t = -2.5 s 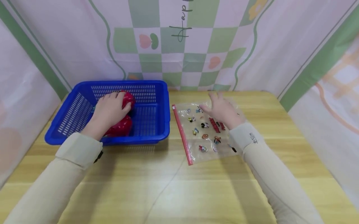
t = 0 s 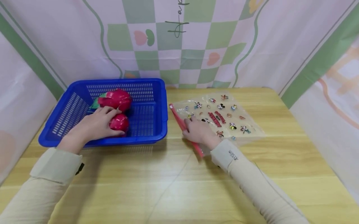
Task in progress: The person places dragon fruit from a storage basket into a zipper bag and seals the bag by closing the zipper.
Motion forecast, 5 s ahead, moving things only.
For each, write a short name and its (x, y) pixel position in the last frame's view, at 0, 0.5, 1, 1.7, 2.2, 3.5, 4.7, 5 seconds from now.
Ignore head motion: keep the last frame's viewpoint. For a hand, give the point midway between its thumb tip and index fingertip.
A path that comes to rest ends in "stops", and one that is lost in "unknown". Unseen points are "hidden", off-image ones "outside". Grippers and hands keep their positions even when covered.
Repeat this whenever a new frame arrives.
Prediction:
clear cartoon-print zipper bag: (215, 123) (216, 121) (216, 121) (218, 121) (218, 120) (217, 120) (216, 115) (218, 114)
left hand: (131, 122) (130, 122) (121, 121) (121, 121) (122, 120) (124, 120) (127, 122) (127, 119)
right hand: (191, 126) (192, 126) (192, 125) (200, 127) (201, 123) (205, 127) (205, 121) (208, 120)

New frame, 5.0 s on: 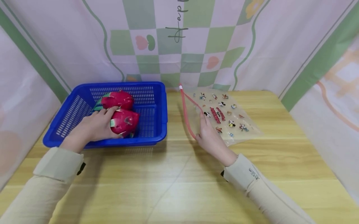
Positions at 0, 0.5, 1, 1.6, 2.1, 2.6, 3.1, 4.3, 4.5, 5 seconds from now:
red dragon fruit: (124, 122) (123, 118) (119, 103) (131, 99) (144, 101) (155, 102) (167, 101) (180, 103) stops
clear cartoon-print zipper bag: (216, 116) (217, 116) (217, 116) (216, 113) (216, 113) (217, 112) (218, 112) (214, 109) stops
left hand: (129, 121) (129, 117) (123, 102) (135, 98) (149, 101) (160, 103) (172, 103) (185, 105) (186, 105) (188, 104)
right hand: (207, 122) (210, 124) (212, 120) (210, 118) (210, 118) (211, 119) (211, 117) (207, 117) (207, 116) (209, 114)

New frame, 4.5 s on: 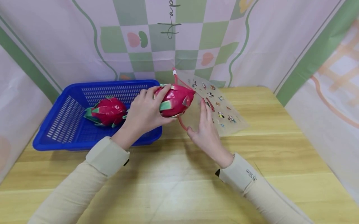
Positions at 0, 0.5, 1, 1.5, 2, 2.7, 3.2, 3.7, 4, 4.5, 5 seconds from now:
red dragon fruit: (175, 101) (177, 101) (179, 101) (182, 103) (183, 102) (184, 103) (185, 104) (188, 107) stops
left hand: (180, 103) (183, 102) (182, 101) (186, 103) (185, 101) (187, 104) (187, 105) (189, 107) (187, 108) stops

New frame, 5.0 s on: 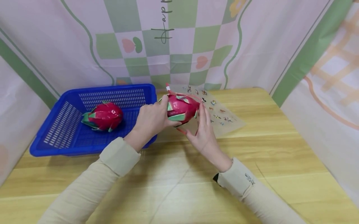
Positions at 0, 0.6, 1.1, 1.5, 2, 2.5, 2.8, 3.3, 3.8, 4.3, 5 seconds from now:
red dragon fruit: (181, 109) (182, 110) (182, 111) (182, 110) (181, 109) (181, 111) (180, 111) (180, 110) (181, 112) (183, 115) (185, 117)
left hand: (181, 112) (181, 112) (182, 115) (182, 114) (184, 111) (184, 112) (184, 112) (184, 115) (184, 116) (185, 118) (188, 122)

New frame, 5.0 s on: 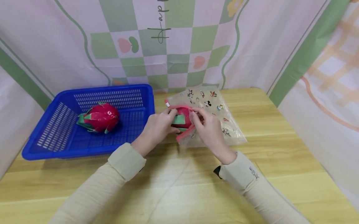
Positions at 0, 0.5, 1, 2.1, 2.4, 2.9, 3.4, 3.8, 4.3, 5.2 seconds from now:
red dragon fruit: (182, 118) (183, 119) (183, 119) (184, 116) (186, 111) (188, 107) (190, 107) (191, 108) (196, 111) (197, 107)
left hand: (185, 123) (181, 122) (181, 122) (182, 118) (183, 114) (184, 111) (186, 111) (186, 111) (184, 111) (184, 107)

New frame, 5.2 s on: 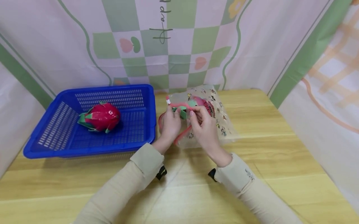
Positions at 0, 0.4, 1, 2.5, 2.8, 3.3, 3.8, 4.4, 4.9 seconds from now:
left hand: (185, 107) (193, 110) (188, 115) (187, 111) (184, 109) (183, 109) (183, 106) (189, 107) (189, 111)
right hand: (197, 111) (202, 109) (199, 112) (198, 116) (196, 117) (194, 118) (193, 118) (194, 117) (195, 115)

